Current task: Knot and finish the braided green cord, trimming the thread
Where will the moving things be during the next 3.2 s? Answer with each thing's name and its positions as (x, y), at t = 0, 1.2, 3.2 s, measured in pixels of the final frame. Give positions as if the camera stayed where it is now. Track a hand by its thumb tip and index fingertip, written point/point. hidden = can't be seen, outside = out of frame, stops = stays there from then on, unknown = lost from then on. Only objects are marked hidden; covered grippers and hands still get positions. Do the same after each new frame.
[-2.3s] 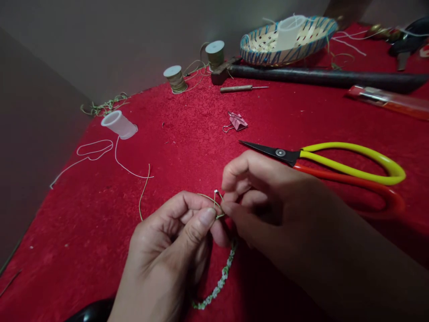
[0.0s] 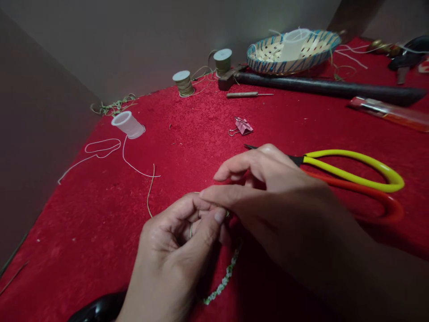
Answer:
right hand: (233, 185)/(210, 203) (229, 196)/(205, 219) (237, 208)/(221, 229)

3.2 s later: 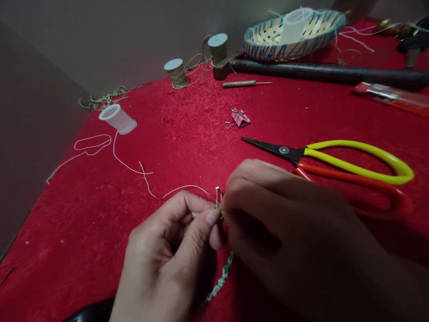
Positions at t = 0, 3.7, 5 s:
braided green cord: (225, 269) (217, 216) (218, 217)
left hand: (225, 206)/(217, 231) (233, 197)/(220, 209) (236, 198)/(213, 209)
right hand: (232, 206)/(215, 228) (213, 232)/(204, 230) (220, 216)/(223, 244)

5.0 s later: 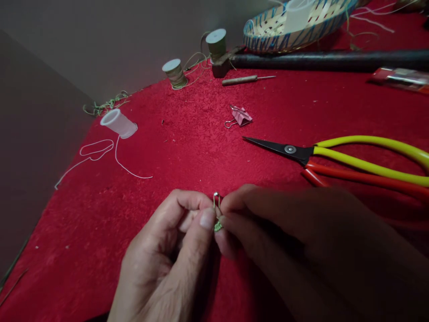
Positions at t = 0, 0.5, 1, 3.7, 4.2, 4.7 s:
right hand: (220, 225)/(224, 255) (222, 220)/(251, 276) (226, 227)/(250, 263) (230, 215)/(231, 260) (229, 223)/(236, 279) (226, 219)/(237, 283)

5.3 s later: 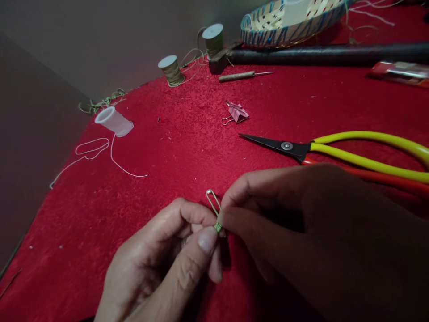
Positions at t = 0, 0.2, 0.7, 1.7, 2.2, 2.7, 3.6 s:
left hand: (240, 230)/(216, 248) (238, 227)/(217, 247) (237, 227)/(217, 258) unknown
right hand: (222, 222)/(232, 287) (224, 220)/(234, 287) (220, 222)/(233, 277) (229, 209)/(250, 271) (230, 222)/(248, 271) (220, 217)/(238, 261) (217, 214)/(214, 223)

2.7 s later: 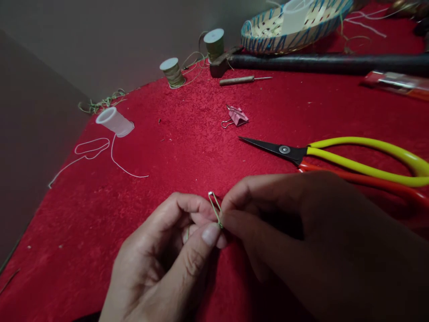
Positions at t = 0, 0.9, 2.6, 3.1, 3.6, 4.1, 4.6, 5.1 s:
braided green cord: (221, 224) (216, 223) (213, 220) (212, 209) (211, 213) (214, 216) outside outside
left hand: (244, 225)/(213, 223) (239, 207)/(214, 219) (225, 210)/(214, 224) (236, 213)/(217, 222) (229, 215)/(216, 231) (218, 206)/(216, 218) (225, 203)/(217, 213) (216, 206)/(212, 221)
right hand: (220, 217)/(238, 259) (217, 214)/(214, 224) (245, 235)/(248, 263) (229, 210)/(218, 244) (231, 211)/(219, 190) (231, 212)/(215, 206) (230, 211)/(223, 202) (226, 212)/(217, 213)

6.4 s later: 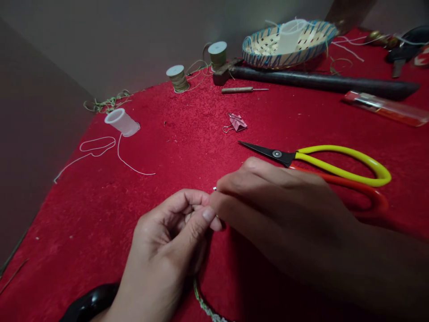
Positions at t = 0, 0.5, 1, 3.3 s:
left hand: (224, 196)/(216, 218) (222, 205)/(214, 219) (230, 210)/(217, 223) (229, 204)/(222, 222)
right hand: (209, 207)/(200, 212) (252, 221)/(226, 248) (230, 200)/(226, 228) (242, 196)/(237, 212)

